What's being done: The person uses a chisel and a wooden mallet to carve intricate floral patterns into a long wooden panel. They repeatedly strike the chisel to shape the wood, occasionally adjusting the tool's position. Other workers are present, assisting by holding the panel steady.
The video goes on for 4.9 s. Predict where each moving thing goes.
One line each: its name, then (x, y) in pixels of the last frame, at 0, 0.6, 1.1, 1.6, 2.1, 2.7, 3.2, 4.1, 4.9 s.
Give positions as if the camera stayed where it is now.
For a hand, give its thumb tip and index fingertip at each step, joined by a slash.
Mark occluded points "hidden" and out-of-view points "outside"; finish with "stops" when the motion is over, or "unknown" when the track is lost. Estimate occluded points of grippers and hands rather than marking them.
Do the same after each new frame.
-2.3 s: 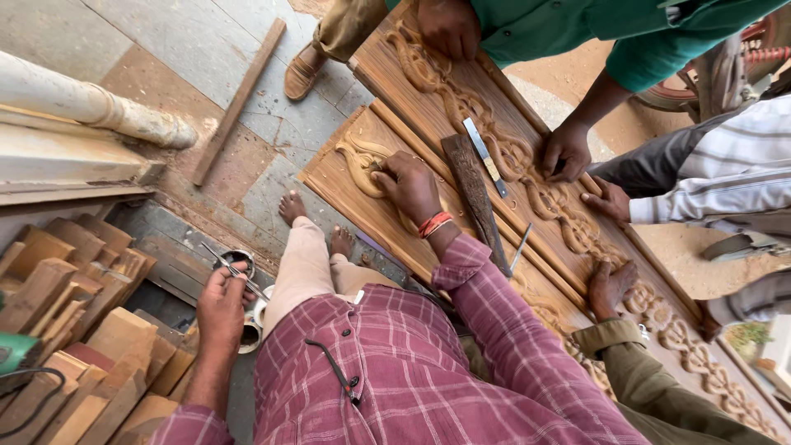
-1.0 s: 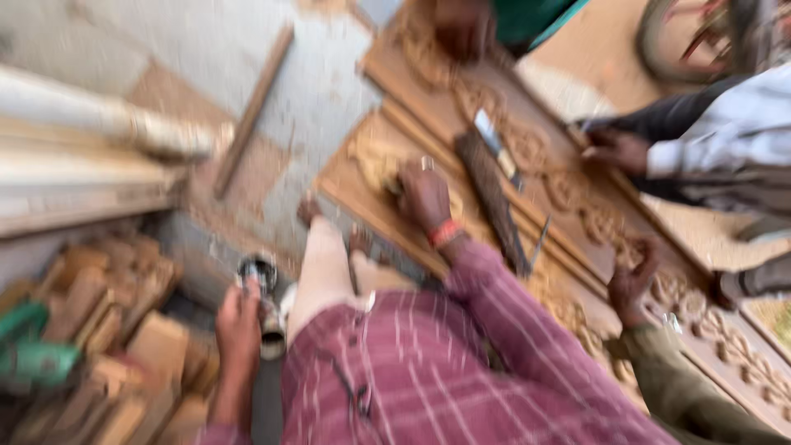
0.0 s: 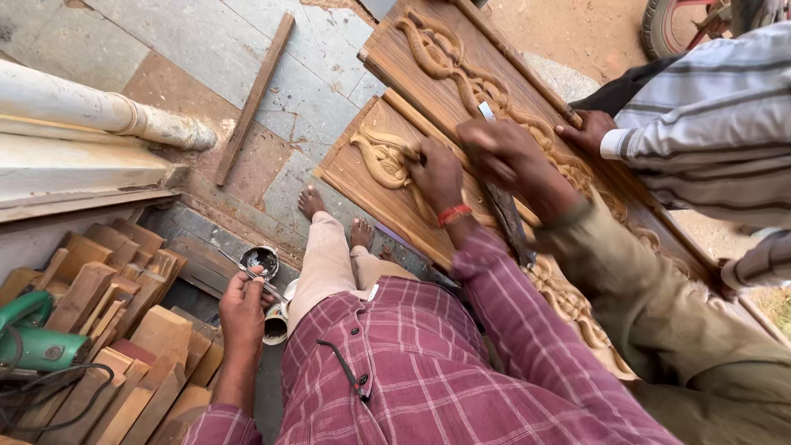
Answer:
thin metal carving chisel: (251, 274) (248, 284) (255, 271) (255, 278) (260, 278) (265, 239) (266, 229) stops
small piece of sandpaper: (413, 156) (415, 157) (402, 144) (418, 161) (393, 162) (455, 239) (465, 227) stops
left hand: (261, 281)/(264, 273) (254, 280)/(258, 271) (261, 277)/(265, 269) (257, 277)/(261, 268) (266, 283)/(270, 273) (267, 242)/(273, 235) (269, 228)/(275, 223) stops
right hand: (392, 151)/(402, 146) (402, 152)/(412, 146) (397, 158)/(405, 156) (406, 161)/(411, 154) (395, 157)/(402, 158) (457, 252)/(471, 233) (413, 270)/(421, 248) stops

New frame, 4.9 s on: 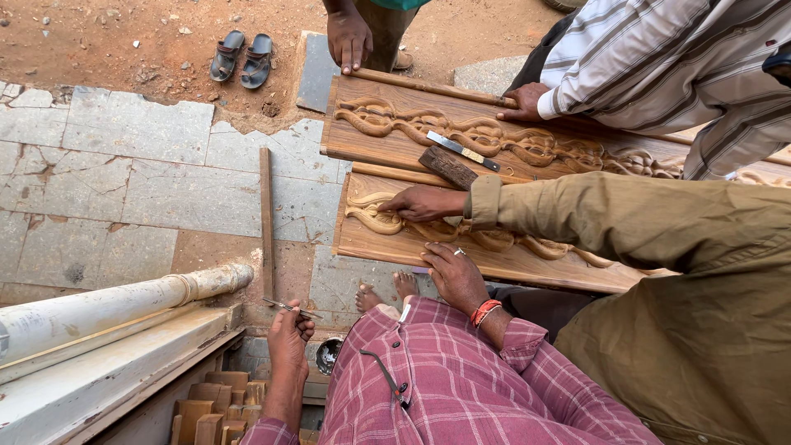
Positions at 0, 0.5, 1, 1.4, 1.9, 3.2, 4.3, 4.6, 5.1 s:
right hand: (429, 273)/(424, 257) (427, 273)/(422, 258) (426, 274)/(420, 258) (425, 273)/(419, 258) (423, 273)/(418, 258) (421, 272)/(415, 257) (366, 254)/(369, 211) (358, 248)/(372, 204) (363, 262)/(361, 229)

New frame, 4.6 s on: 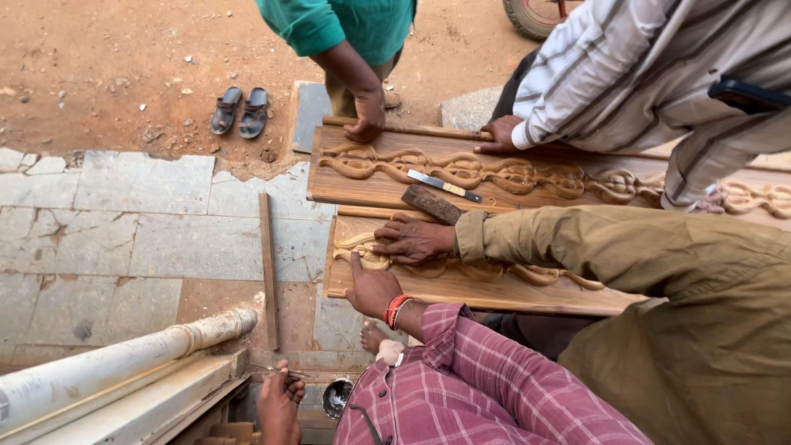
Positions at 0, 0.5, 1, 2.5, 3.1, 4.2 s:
thin metal carving chisel: (282, 371) (289, 358) (284, 356) (279, 434) (268, 411) (315, 358)
small piece of sandpaper: (434, 250) (434, 250) (434, 250) (349, 264) hidden (559, 269)
left hand: (281, 367)/(286, 361) (287, 356)/(291, 350) (287, 353)/(291, 349) (279, 432)/(281, 424) (271, 410)/(273, 402) (312, 355)/(313, 350)
right hand: (347, 292)/(358, 248) (350, 307)/(349, 274) (356, 308)/(351, 272) (353, 262)/(356, 261) (391, 267)/(394, 264) (565, 268)/(569, 271)

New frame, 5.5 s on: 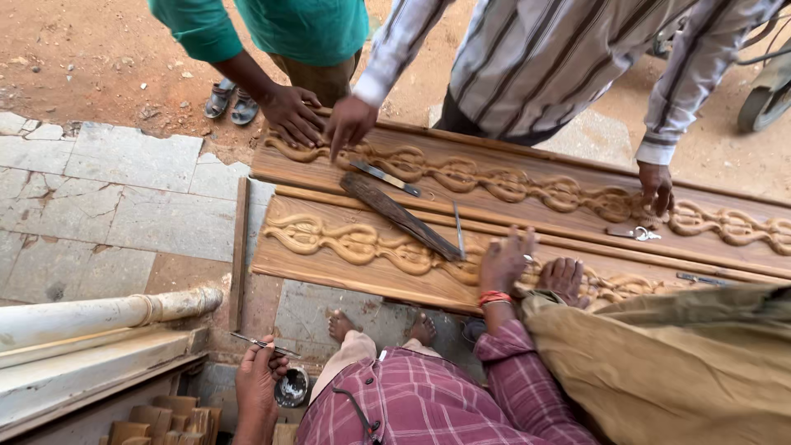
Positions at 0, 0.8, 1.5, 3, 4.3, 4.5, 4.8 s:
thin metal carving chisel: (265, 345) (314, 235) (305, 220) stops
small piece of sandpaper: hidden hidden (401, 142) (365, 198) stops
wide flat chisel with taped handle: (384, 177) (384, 177) (382, 139) hidden hidden hidden hidden
left hand: (270, 349)/(273, 342) (312, 233)/(319, 237) (331, 240)/(336, 243) (398, 219)/(384, 208) (394, 234)/(362, 205) (391, 229)/(370, 203) (391, 225)/(371, 206)
right hand: (498, 244)/(516, 229) (392, 164)/(394, 151) (393, 143)/(397, 140) (377, 193)/(378, 192) (378, 210)/(366, 202) stops

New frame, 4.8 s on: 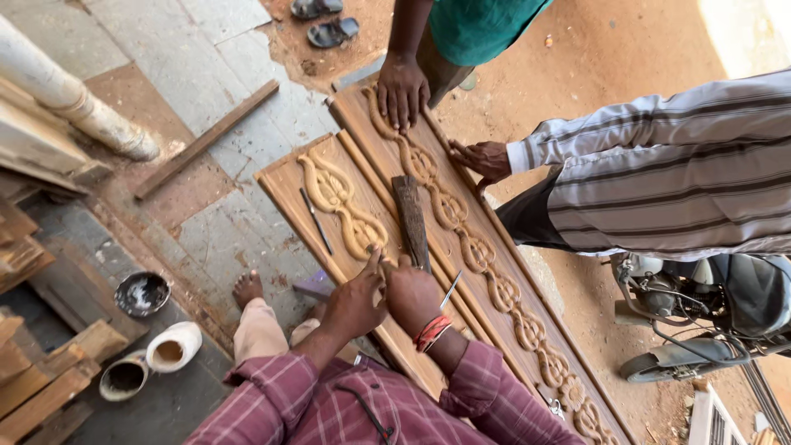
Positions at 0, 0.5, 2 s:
small piece of sandpaper: (386, 261) (384, 262) (472, 346)
left hand: (382, 300)/(384, 267) (375, 300)/(382, 249) (342, 281)/(345, 279)
right hand: (386, 284)/(385, 269) (391, 283)/(386, 267) (466, 350)/(481, 347)

